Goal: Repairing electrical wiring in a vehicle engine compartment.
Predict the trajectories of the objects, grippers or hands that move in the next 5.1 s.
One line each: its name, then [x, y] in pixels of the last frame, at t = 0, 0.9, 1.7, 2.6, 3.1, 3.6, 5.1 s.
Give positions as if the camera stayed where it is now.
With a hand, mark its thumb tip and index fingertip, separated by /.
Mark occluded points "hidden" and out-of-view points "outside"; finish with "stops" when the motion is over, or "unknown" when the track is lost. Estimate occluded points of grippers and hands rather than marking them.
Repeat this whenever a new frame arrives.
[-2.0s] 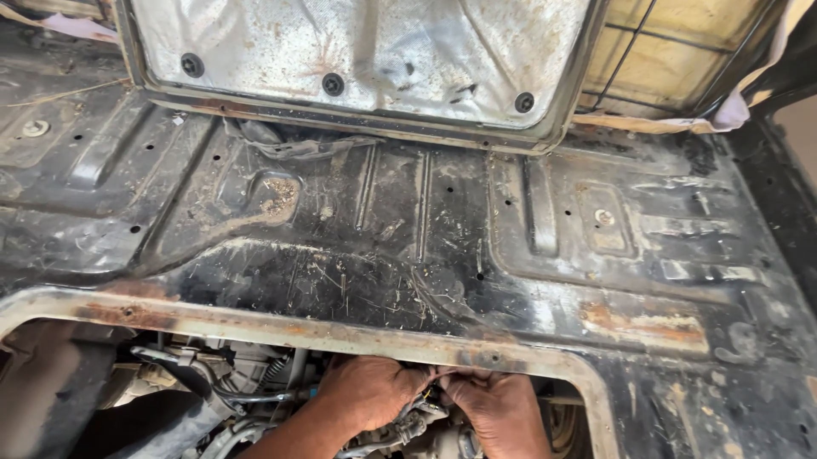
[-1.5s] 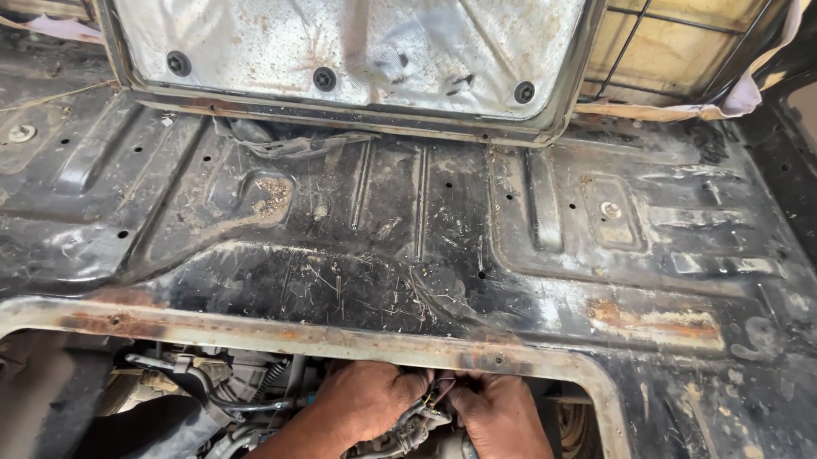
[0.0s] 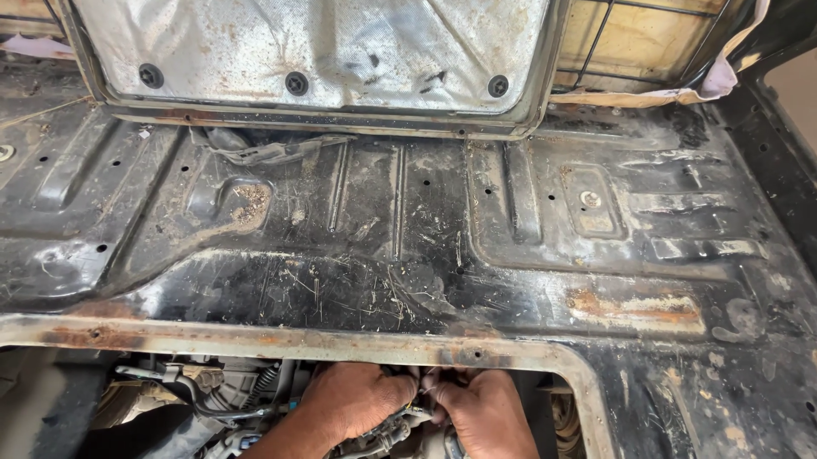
left hand: [411, 388]/[398, 380] [412, 388]/[408, 374] [407, 376]/[408, 364] [403, 390]/[399, 373] [403, 385]/[400, 372] [403, 386]/[400, 374] [401, 382]/[410, 361]
right hand: [432, 391]/[424, 379] [430, 378]/[429, 367] [427, 378]/[424, 370] [433, 384]/[431, 373] [431, 396]/[417, 367] [433, 387]/[431, 382] [441, 379]/[431, 364]

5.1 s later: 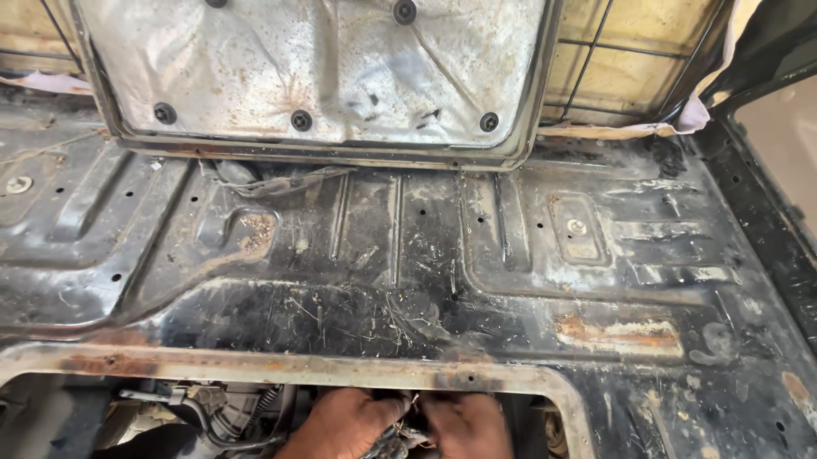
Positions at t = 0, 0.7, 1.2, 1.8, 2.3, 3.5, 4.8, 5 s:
thin reddish wire: [414, 400] [408, 414] [403, 418] [407, 420] [407, 416] [404, 424] [395, 429] [421, 405]
wiring harness with connectors: [396, 436] [387, 448] [386, 450] [384, 454] [383, 454] [384, 457] outside [374, 452]
left hand: [400, 408]/[408, 387] [394, 411]/[396, 397] [395, 416]/[392, 401] [395, 414]/[392, 396] [394, 412]/[393, 397] [398, 418]/[394, 400] [370, 420]/[378, 407] [372, 425]/[376, 413]
right hand: [437, 405]/[428, 389] [420, 427]/[413, 401] [420, 414]/[419, 431] [415, 421]/[419, 402] [426, 422]/[424, 424] [412, 426]/[410, 408] [401, 419]/[410, 422] [402, 420]/[407, 424]

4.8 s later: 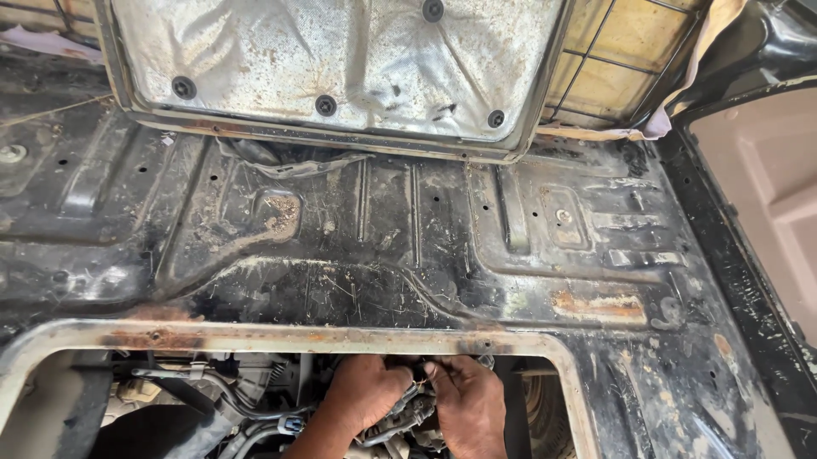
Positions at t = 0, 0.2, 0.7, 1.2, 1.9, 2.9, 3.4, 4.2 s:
thin reddish wire: [424, 375] [444, 354] [441, 370] [408, 383] hidden [426, 357] [428, 356] [440, 366]
wiring harness with connectors: [411, 399] [407, 394] [397, 392] [389, 389] [378, 411] [408, 387] stops
left hand: [403, 369]/[404, 359] [406, 372]/[404, 364] [396, 369]/[401, 361] [393, 361]/[398, 354] [412, 374]/[395, 377] [412, 371]/[409, 355] [413, 366]/[406, 354] [409, 361]/[403, 360]
right hand: [431, 366]/[435, 368] [430, 367]/[432, 370] [422, 376]/[423, 366] [416, 382]/[416, 355] [393, 395]/[399, 363] [454, 354]/[449, 343] [456, 361]/[451, 352] [481, 389]/[477, 378]

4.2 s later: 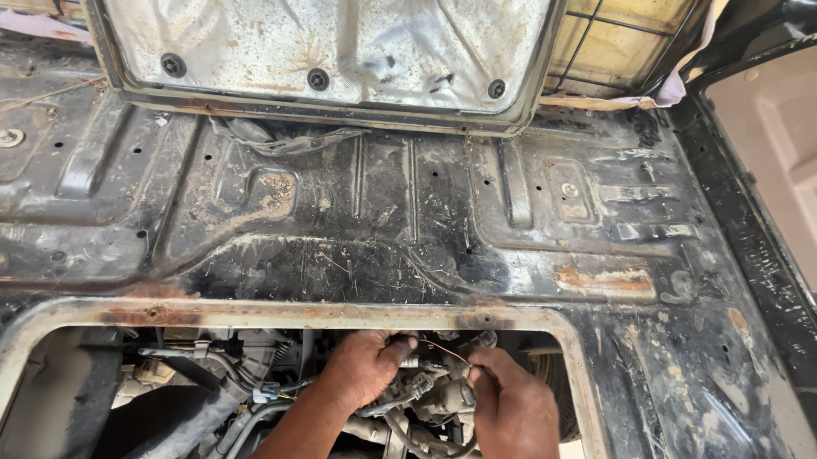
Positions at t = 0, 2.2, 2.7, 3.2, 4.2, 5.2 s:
thin reddish wire: [446, 349] hidden outside stops
wiring harness with connectors: [414, 363] [408, 401] stops
left hand: [413, 344]/[407, 342] outside outside outside outside outside

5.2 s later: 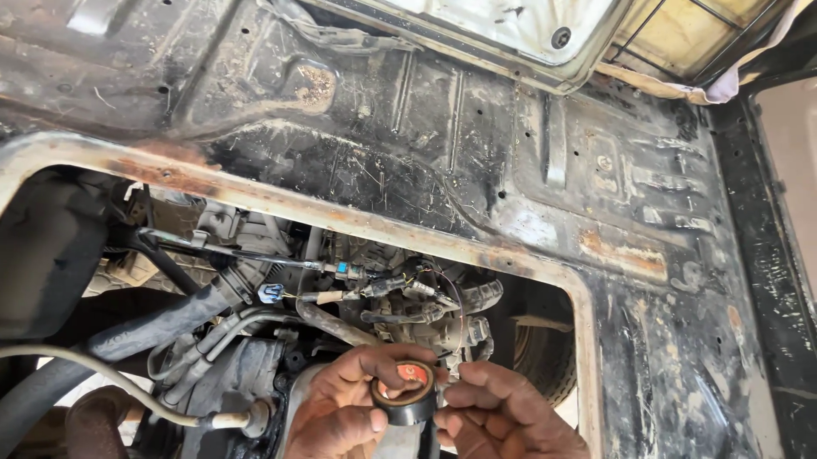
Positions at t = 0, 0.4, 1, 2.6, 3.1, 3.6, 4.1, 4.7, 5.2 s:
black electrical tape roll: [406, 389] [409, 400] [401, 396] hidden hidden hidden [447, 286] [423, 261] [425, 269]
thin reddish wire: [456, 293] [456, 293] [456, 293] hidden [371, 265] [430, 247] [424, 245] [417, 229] [417, 238]
wiring harness with connectors: [389, 284] [389, 284] [389, 284] [383, 276] [389, 268] stops
left hand: [377, 409]/[398, 383] [385, 427]/[402, 401] [377, 418]/[388, 402] [345, 278]/[348, 276] [343, 250]/[349, 235] [377, 253]/[371, 246] [392, 262]/[388, 251] [409, 257]/[392, 237] [408, 254]/[386, 232]
right hand: [465, 408]/[463, 368] [443, 409]/[468, 356] [458, 411]/[460, 372] unknown

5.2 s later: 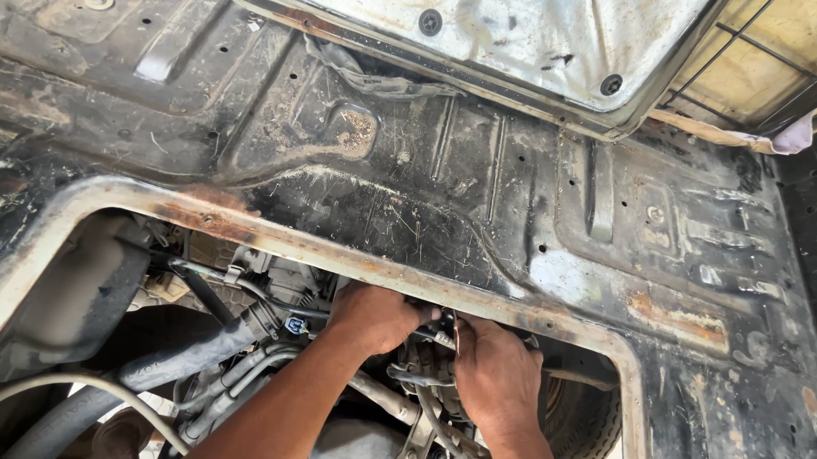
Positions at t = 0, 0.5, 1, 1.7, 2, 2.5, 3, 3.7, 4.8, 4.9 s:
black electrical tape roll: [458, 334] [457, 326] [453, 323] [454, 332] [447, 330] [457, 337] [450, 338] [477, 345] [456, 334] [458, 334]
thin reddish wire: [453, 317] [453, 314] [447, 315] [446, 318] [484, 336] [480, 337] hidden hidden hidden hidden
wiring harness with connectors: [428, 333] [425, 328] [422, 328] [424, 336] [421, 338] [422, 349] [421, 350] [421, 352] [414, 339] [413, 337]
left hand: [442, 318]/[419, 288] [425, 294]/[410, 283] [429, 305]/[427, 288] [435, 313]/[434, 305] [433, 314]/[428, 303] [428, 337]/[425, 314] [426, 344]/[416, 329] [438, 323]/[435, 308] [432, 314]/[412, 293] [428, 318]/[409, 299]
right hand: [462, 325]/[459, 326] [455, 333]/[454, 329] [451, 337]/[451, 332] [451, 343]/[451, 341] [452, 345]/[455, 345] [457, 353]/[462, 348] [449, 328]/[460, 358] [481, 356]/[473, 350] [460, 343]/[458, 333] [457, 349]/[460, 339]

